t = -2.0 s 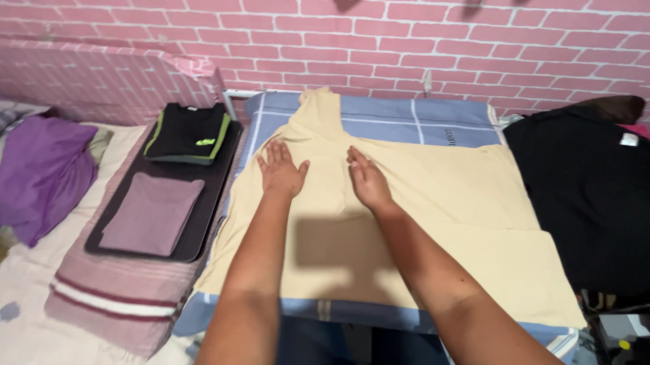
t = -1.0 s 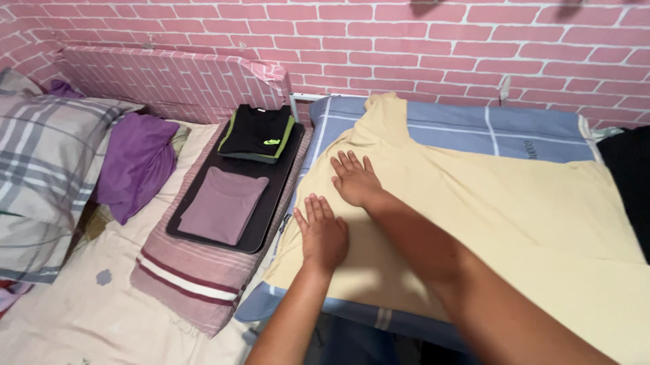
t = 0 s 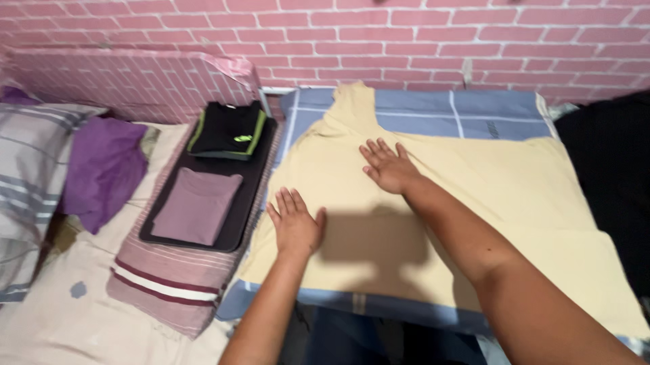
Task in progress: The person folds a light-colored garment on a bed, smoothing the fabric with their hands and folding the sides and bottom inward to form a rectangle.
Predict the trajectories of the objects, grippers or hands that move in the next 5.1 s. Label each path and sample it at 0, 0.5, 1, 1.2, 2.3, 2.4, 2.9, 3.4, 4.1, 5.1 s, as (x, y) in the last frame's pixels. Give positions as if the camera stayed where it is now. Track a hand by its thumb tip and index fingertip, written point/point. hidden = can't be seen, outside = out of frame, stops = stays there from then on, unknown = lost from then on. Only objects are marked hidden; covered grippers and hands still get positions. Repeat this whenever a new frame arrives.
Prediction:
left hand: (323, 210)/(290, 191) (372, 190)/(371, 165) (322, 179)/(307, 158) (349, 209)/(335, 185) (333, 220)/(325, 193) (352, 219)/(360, 193) (376, 211)/(370, 209) (335, 201)/(321, 176) (320, 256)/(297, 223) (302, 258)/(269, 237)
right hand: (366, 168)/(362, 147) (392, 232)/(386, 202) (423, 248)/(421, 215) (392, 269)/(380, 234) (383, 261)/(388, 223) (374, 264)/(378, 227) (373, 267)/(377, 229) (443, 260)/(451, 223) (531, 281)/(549, 246) (294, 194)/(291, 170)

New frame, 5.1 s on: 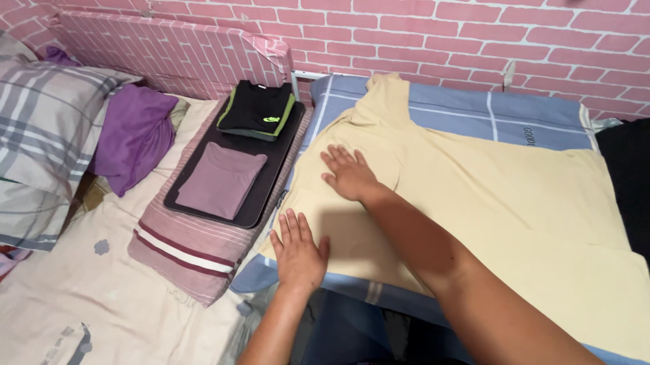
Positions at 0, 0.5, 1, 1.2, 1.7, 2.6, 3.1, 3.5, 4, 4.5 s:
left hand: (325, 238)/(296, 213) (296, 211)/(287, 213) (285, 220)/(275, 231) (276, 222)/(270, 231) (284, 235)/(266, 235) (343, 240)/(328, 208) (287, 231)/(273, 206) (348, 218)/(328, 193) (353, 212)/(333, 186) (371, 207)/(357, 182)
right hand: (324, 176)/(323, 153) (316, 192)/(311, 168) (319, 185)/(316, 156) (314, 261)/(297, 231) (320, 249)/(311, 213) (371, 302)/(347, 277) (330, 299)/(311, 268) (408, 273)/(405, 239) (504, 253)/(524, 227) (456, 260)/(472, 229)

